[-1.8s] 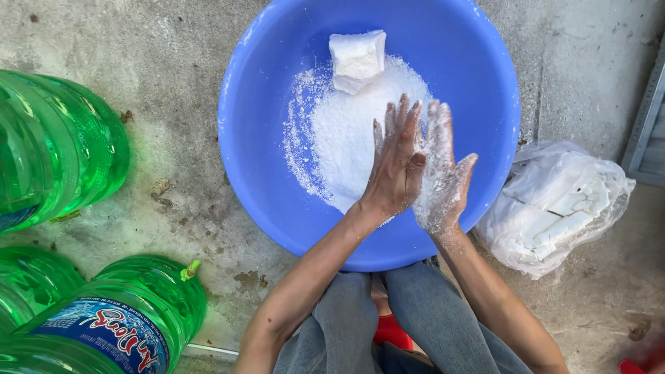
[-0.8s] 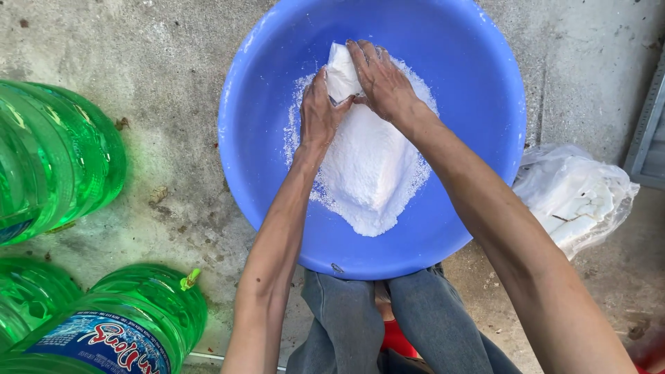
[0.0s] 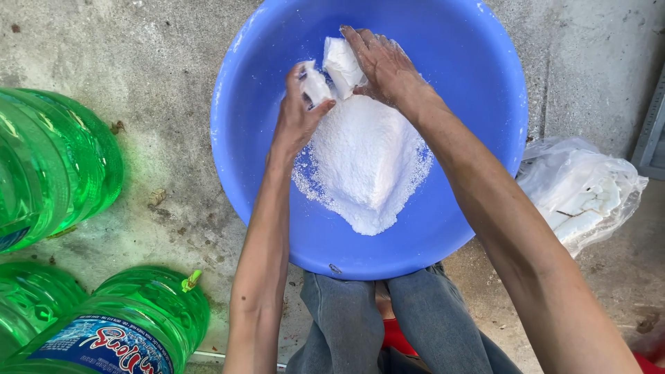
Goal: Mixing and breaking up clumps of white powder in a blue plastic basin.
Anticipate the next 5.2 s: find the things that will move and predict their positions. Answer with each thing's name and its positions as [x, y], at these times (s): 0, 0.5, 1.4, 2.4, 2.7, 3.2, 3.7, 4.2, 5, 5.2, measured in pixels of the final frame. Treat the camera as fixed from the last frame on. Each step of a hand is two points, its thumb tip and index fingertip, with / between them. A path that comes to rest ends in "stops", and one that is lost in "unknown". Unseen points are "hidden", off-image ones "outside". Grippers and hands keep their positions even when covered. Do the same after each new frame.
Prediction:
flat white powder chunk: [315, 85] [327, 104] [309, 118] [300, 117] stops
white powder lump: hidden hidden [271, 132] [301, 134] [310, 134] [344, 136] [375, 138] [406, 140] hidden hidden
left hand: [336, 104]/[308, 63] [316, 105]/[310, 89] [275, 129]/[269, 115] [269, 123]/[259, 108] [309, 122]/[317, 124] [411, 154]/[416, 148] [396, 166]/[406, 147] [411, 175]/[423, 139] [372, 117]/[402, 106] [377, 120]/[410, 112]
right hand: [355, 97]/[345, 27] [340, 114]/[342, 80] [298, 119]/[312, 112] [398, 139]/[386, 131] [406, 131]/[384, 128] [414, 123]/[399, 129] [405, 126]/[395, 133] [413, 121]/[404, 126] [399, 146]/[391, 137] [399, 139]/[392, 135]

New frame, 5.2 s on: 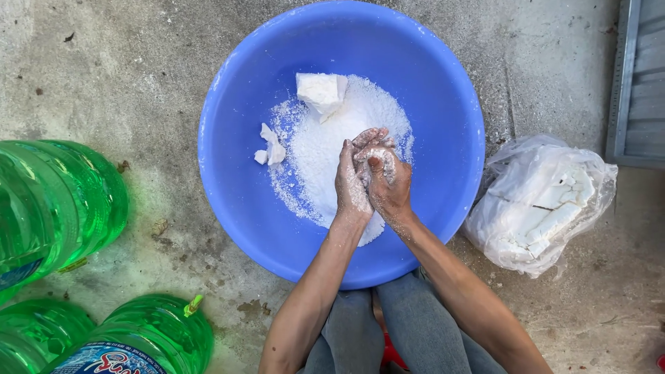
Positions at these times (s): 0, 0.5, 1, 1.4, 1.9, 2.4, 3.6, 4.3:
left hand: [346, 141]/[376, 132] [367, 164]/[385, 149] [384, 154]/[387, 156] [382, 168]/[384, 158] [343, 165]/[363, 150] [358, 155]/[372, 156] [338, 152]/[350, 123] [347, 175]/[374, 156]
right hand: [369, 157]/[365, 154] [394, 156]/[391, 111] [403, 146]/[372, 153] [400, 137]/[379, 143] [403, 155]/[369, 134] [393, 141]/[363, 150] [371, 160]/[354, 132] [370, 158]/[370, 108]

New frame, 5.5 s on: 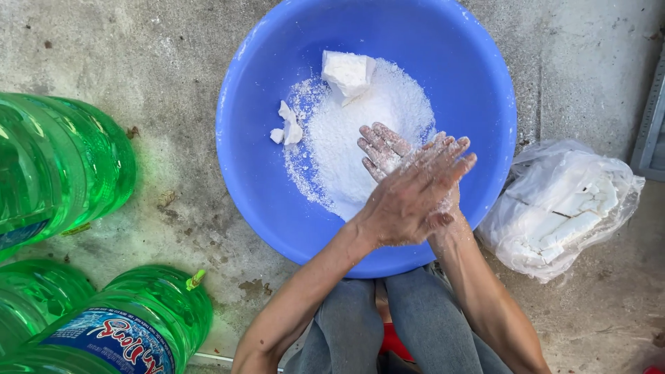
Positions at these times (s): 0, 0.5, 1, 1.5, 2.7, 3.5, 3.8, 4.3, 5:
left hand: [455, 220]/[469, 155] [464, 218]/[475, 158] [444, 211]/[460, 153] [464, 217]/[477, 149] [456, 227]/[484, 165] [455, 217]/[471, 157] [437, 206]/[454, 148] [401, 156]/[401, 105] [370, 150]/[374, 110]
right hand: [451, 136]/[386, 121] [462, 188]/[443, 144] [418, 168]/[397, 134] [451, 209]/[462, 152] [437, 174]/[416, 122] [435, 178]/[397, 149] [419, 160]/[402, 124] [437, 159]/[409, 120] [404, 192]/[392, 140]

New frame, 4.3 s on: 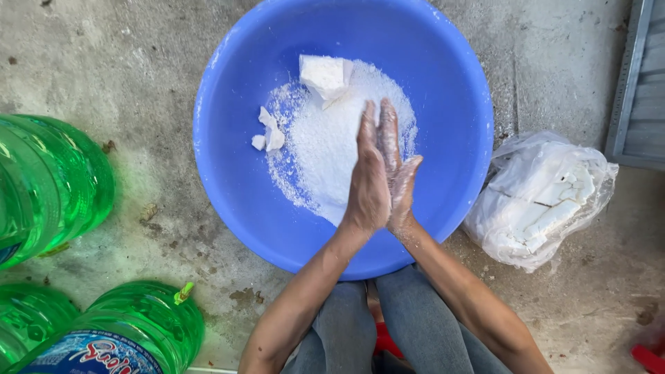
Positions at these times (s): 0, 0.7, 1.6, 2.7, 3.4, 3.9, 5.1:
left hand: [383, 161]/[380, 110] [352, 156]/[355, 116] [326, 158]/[331, 121] [377, 150]/[372, 103] [261, 153]/[268, 108] [257, 139]/[260, 125] [385, 152]/[382, 146]
right hand: [419, 162]/[391, 124] [389, 196]/[375, 144] [387, 193]/[357, 151] [407, 148]/[372, 133] [375, 135]/[360, 137] [379, 136]/[363, 140] [386, 134]/[371, 138]

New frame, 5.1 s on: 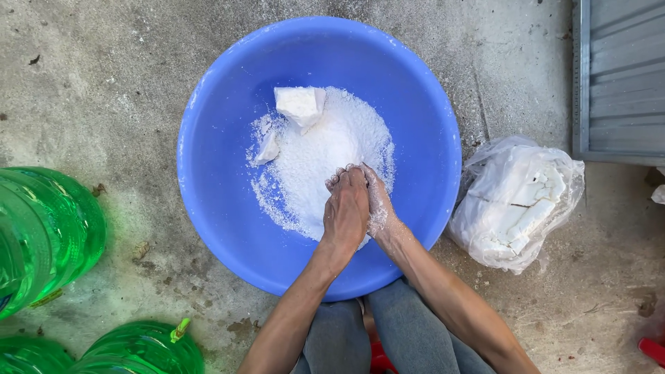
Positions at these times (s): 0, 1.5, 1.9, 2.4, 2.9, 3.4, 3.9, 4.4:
left hand: [359, 183]/[356, 178] [307, 174]/[327, 168] [307, 159]/[334, 145] [331, 168]/[342, 148] [333, 179]/[344, 173] [349, 187]/[355, 176] [311, 181]/[328, 171] [328, 189]/[342, 172]
right hand: [360, 165]/[346, 170] [352, 166]/[349, 190] [332, 184]/[329, 176] [344, 183]/[337, 140] [362, 157]/[335, 173] [381, 144]/[358, 157] [372, 164]/[346, 164] [346, 179]/[339, 129]

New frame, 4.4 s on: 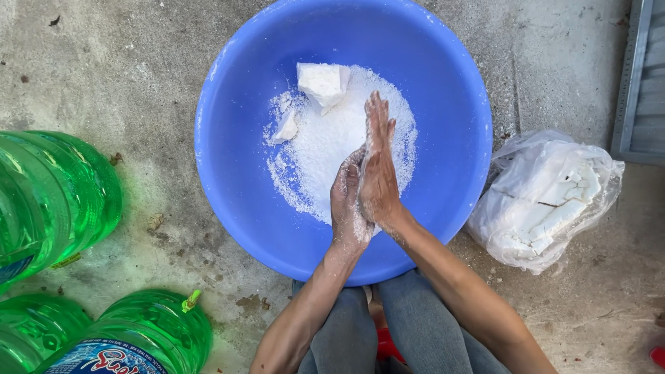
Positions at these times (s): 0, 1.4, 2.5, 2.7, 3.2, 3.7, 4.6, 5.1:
left hand: [347, 166]/[363, 150] [392, 194]/[405, 142] [406, 190]/[414, 131] [410, 188]/[417, 128] [402, 192]/[405, 130] [409, 194]/[413, 137] [344, 153]/[355, 127] [324, 151]/[315, 112]
right hand: [370, 157]/[365, 103] [418, 138]/[375, 122] [417, 147]/[383, 124] [399, 167]/[363, 152] [397, 173]/[379, 145] [390, 161]/[355, 129] [415, 152]/[383, 120] [392, 168]/[346, 131]

